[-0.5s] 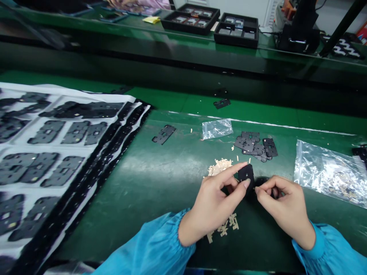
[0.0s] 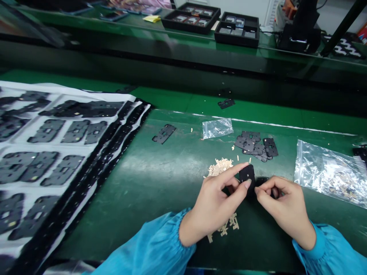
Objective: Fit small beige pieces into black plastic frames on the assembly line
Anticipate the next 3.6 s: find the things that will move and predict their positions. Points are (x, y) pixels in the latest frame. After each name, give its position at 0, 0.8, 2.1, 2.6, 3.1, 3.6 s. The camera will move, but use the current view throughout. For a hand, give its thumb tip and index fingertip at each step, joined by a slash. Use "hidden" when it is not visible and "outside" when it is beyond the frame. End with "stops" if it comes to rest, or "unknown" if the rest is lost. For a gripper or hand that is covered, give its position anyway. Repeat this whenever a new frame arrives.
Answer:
black plastic frame: (247, 181) (247, 182) (246, 183) (248, 183) (250, 189) (248, 180)
left hand: (245, 181)/(249, 163) (246, 182)/(249, 163) (248, 182)/(250, 164) (253, 183)/(253, 166) (256, 189)/(260, 173) (254, 181)/(254, 169)
right hand: (259, 189)/(260, 196) (257, 191)/(258, 196) (252, 200)/(256, 203) (251, 199)/(255, 204) (253, 206)/(257, 208) (254, 193)/(253, 196)

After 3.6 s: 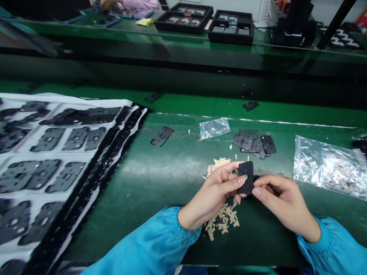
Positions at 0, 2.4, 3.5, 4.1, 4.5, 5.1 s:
black plastic frame: (245, 178) (202, 219) hidden (202, 150) (170, 160) outside
black plastic frame: (251, 105) (251, 105) (251, 105) (268, 118) (211, 163) outside
left hand: (251, 179)/(252, 167) (203, 222)/(203, 209) (269, 94)/(265, 90) (200, 155)/(202, 146) (161, 171)/(171, 158) outside

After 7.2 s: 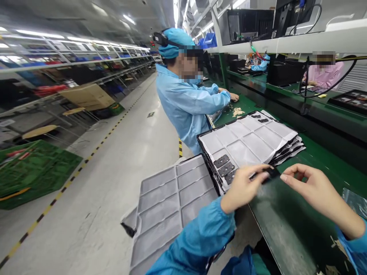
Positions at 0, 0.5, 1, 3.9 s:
left hand: (262, 170)/(263, 162) (225, 152)/(224, 151) unknown

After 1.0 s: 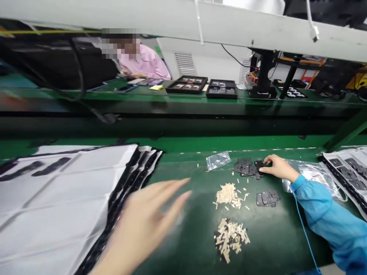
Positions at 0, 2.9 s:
bunch of black plastic frames: (251, 168) (245, 183)
right hand: (262, 170)/(265, 164) (246, 185)/(246, 183)

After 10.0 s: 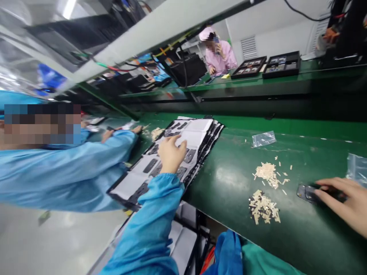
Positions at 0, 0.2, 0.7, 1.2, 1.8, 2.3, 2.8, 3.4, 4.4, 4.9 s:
small beige piece: hidden hidden hidden (281, 202) (281, 186) stops
left hand: (192, 138)/(190, 134) (259, 158)/(261, 153) (267, 160)/(267, 159) (273, 168)/(274, 170) (278, 180)/(278, 187) (279, 177)/(283, 180) (277, 179)/(284, 185) (277, 180)/(284, 186) (274, 177)/(273, 182) (276, 188)/(281, 192)
right hand: (319, 194)/(320, 188) (300, 197)/(297, 194) (277, 177)/(282, 182) (283, 202)/(285, 207) (284, 187)/(282, 190) (285, 183)/(284, 188) (286, 184)/(284, 188) (285, 184)/(284, 188) (287, 187)/(283, 190) (285, 186)/(284, 191)

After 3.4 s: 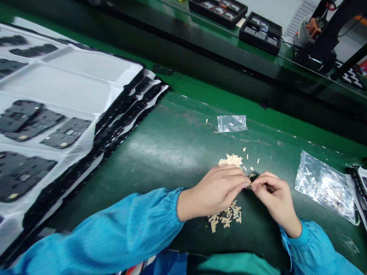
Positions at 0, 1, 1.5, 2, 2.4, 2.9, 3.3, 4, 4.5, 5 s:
small beige piece: (251, 186) (249, 186) (249, 186) (247, 185) (248, 188) (245, 186) (249, 186) (248, 191) (252, 193) (264, 180)
black plastic frame: (163, 70) (163, 70) (163, 70) (163, 70) (163, 70) (163, 70) (163, 70) (163, 70) (163, 70) (218, 85)
left hand: (245, 184)/(251, 188) (241, 178)/(237, 182) (244, 192)/(248, 196) (242, 187)/(245, 193) (240, 193)/(245, 198) (244, 188)/(243, 194) (249, 184)/(244, 192) (242, 194)/(246, 197) (221, 106)/(220, 107) (215, 92)/(213, 86)
right hand: (252, 185)/(250, 190) (253, 188)/(249, 192) (252, 188)/(250, 194) (251, 187)/(247, 185) (253, 186)/(248, 191) (249, 192)/(250, 190) (252, 186)/(250, 190) (251, 189)/(249, 193) (253, 191)/(253, 197) (267, 179)/(266, 182)

